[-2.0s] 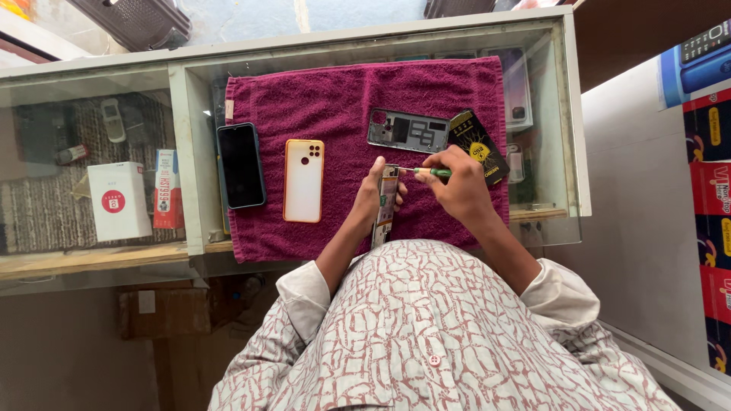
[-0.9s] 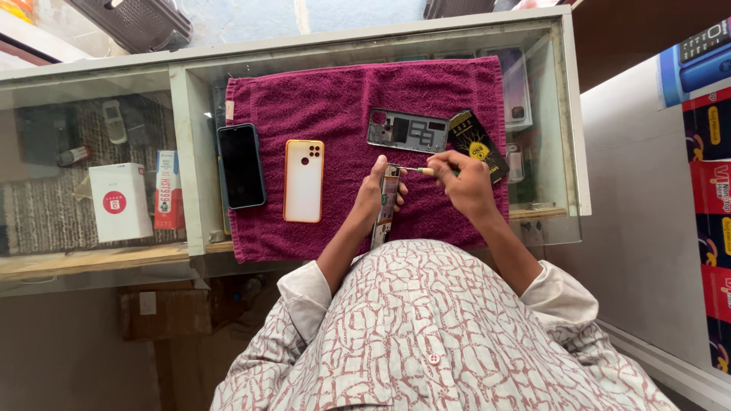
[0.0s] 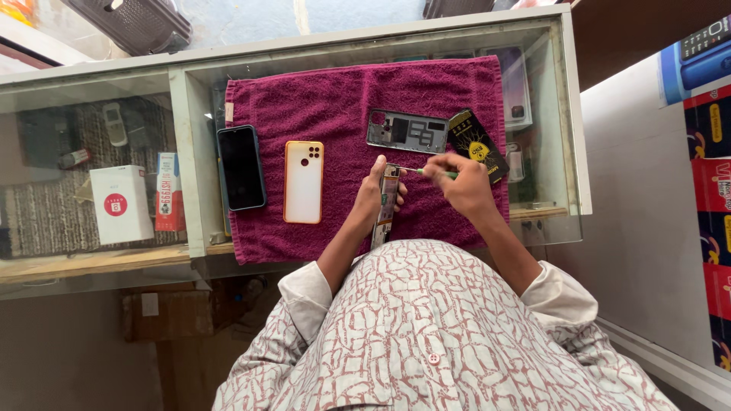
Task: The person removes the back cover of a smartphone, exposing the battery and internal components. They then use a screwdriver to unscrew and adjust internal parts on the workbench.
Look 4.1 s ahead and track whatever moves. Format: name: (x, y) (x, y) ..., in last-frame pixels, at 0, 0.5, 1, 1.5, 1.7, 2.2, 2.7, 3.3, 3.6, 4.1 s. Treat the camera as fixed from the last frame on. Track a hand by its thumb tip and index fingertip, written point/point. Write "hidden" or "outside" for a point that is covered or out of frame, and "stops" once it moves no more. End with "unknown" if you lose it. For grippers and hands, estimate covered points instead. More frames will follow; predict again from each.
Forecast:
green and yellow screwdriver: (434, 172) (434, 163) (426, 168) (428, 164) (429, 163) (434, 134) (431, 153) (432, 170) stops
left hand: (379, 158)/(404, 175) (365, 150)/(400, 167) (386, 156)/(407, 176) (398, 161)/(407, 176) (394, 159)/(408, 173) (364, 154)/(391, 164) (358, 145)/(402, 159) (368, 147)/(411, 161) (379, 154)/(403, 173) (380, 160)/(404, 178)
right hand: (427, 170)/(428, 167) (435, 166)/(434, 161) (406, 169)/(405, 165) (406, 166)/(407, 170) (410, 164)/(412, 170) (427, 133)/(432, 135) (434, 157)/(434, 151) (426, 169)/(430, 164) (423, 171)/(431, 166) (417, 172)/(428, 172)

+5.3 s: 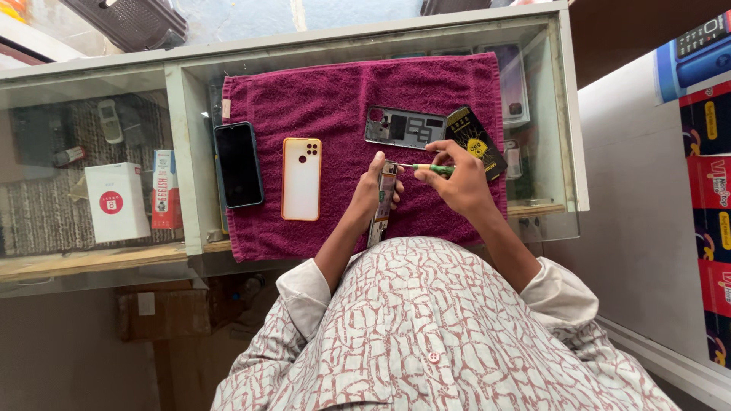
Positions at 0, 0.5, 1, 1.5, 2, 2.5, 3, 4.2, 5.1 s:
green and yellow screwdriver: (427, 168) (427, 167) (426, 168) (427, 168) (428, 158) (428, 158) (430, 156) (431, 126) (421, 173)
left hand: (377, 154)/(402, 174) (377, 154)/(402, 173) (376, 153)/(401, 172) (373, 153)/(401, 173) (380, 145)/(407, 162) (394, 150)/(407, 171) (402, 152)/(404, 161) (359, 146)/(396, 162) (359, 139)/(405, 154)
right hand: (419, 170)/(426, 153) (420, 169)/(426, 154) (422, 167)/(424, 166) (421, 174)/(429, 163) (422, 163)/(419, 155) (407, 161)/(407, 159) (406, 159)/(406, 160) (427, 132)/(431, 132) (420, 174)/(423, 168)

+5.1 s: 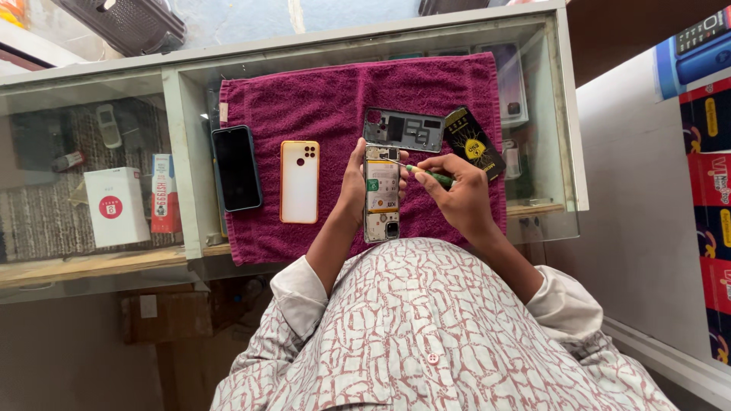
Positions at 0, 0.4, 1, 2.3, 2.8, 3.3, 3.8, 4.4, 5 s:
green and yellow screwdriver: (420, 172) (418, 172) (423, 172) (423, 175) (423, 174) (424, 174) (424, 173) (428, 174) (399, 167)
left hand: (358, 139)/(404, 154) (358, 140)/(404, 155) (372, 149)/(401, 164) (375, 152)/(401, 171) (373, 151)/(402, 170) (374, 153)/(401, 170) (373, 151)/(401, 170) (362, 149)/(399, 167) (367, 150)/(394, 164)
right hand: (419, 174)/(422, 168) (415, 173)/(418, 169) (414, 174)/(423, 169) (420, 172)/(422, 164) (419, 173)/(420, 164) (418, 173)/(422, 165) (419, 173)/(423, 168) (425, 176)/(430, 171) (392, 170)/(390, 160)

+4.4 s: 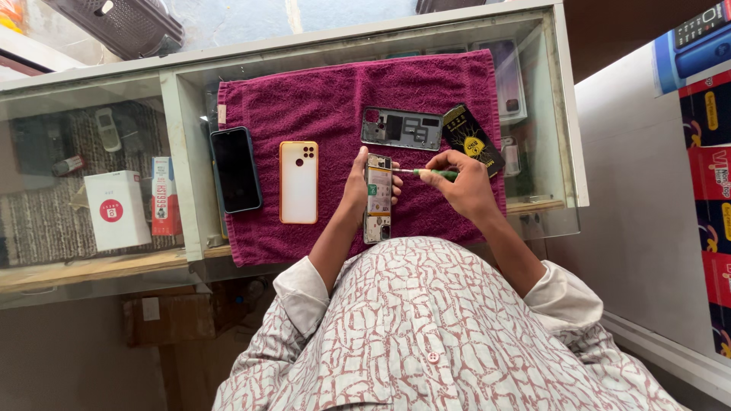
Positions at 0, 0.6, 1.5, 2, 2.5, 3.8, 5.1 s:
smartphone with exposed battery and internals: (378, 199) (382, 200) (383, 200) (383, 200) (380, 199) (367, 175) (373, 175)
green and yellow screwdriver: (426, 172) (397, 167) (393, 162) (398, 161) (424, 123) (427, 194) (423, 193)
left hand: (360, 149)/(398, 166) (365, 150)/(392, 163) (370, 154)/(392, 167) (370, 151)/(396, 168) (363, 149)/(397, 167) (330, 155)/(387, 159) (343, 156)/(392, 164)
right hand: (423, 175)/(428, 170) (390, 169)/(388, 159) (387, 169)/(393, 165) (391, 169)/(393, 170) (417, 126)/(424, 132) (424, 197)/(429, 189) (419, 194)/(425, 188)

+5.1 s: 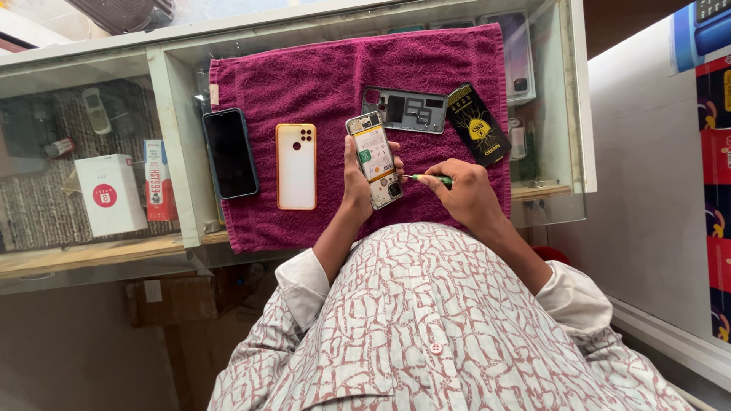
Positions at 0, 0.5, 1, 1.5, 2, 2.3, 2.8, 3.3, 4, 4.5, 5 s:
left hand: (343, 139)/(394, 148) (351, 141)/(397, 150) (357, 142)/(397, 150) (358, 142)/(398, 150) (359, 142)/(399, 150) (361, 142)/(401, 151) (359, 141)/(398, 148) (361, 141)/(400, 149) (357, 142)/(398, 150) (339, 141)/(391, 146) (340, 141)/(393, 146)

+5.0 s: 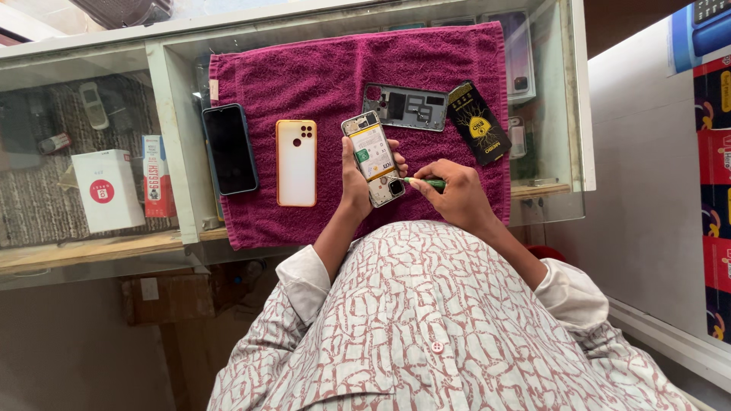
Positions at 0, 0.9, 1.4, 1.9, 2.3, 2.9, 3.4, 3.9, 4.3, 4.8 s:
green and yellow screwdriver: (419, 182) (423, 181) (425, 181) (428, 181) (428, 178) (427, 180) (433, 177) (421, 168) (402, 174) (412, 159)
left hand: (340, 139)/(392, 144) (360, 144)/(398, 152) (363, 142)/(400, 151) (367, 141)/(402, 151) (364, 141)/(402, 150) (364, 140)/(402, 150) (358, 139)/(400, 149) stops
right hand: (413, 184)/(419, 178) (411, 185)/(426, 179) (416, 180)/(423, 174) (423, 177)/(423, 165) (420, 182)/(427, 162) (422, 178)/(424, 168) (427, 184)/(433, 172) (407, 179)/(412, 178) (394, 181)/(401, 175) (402, 166)/(410, 165)

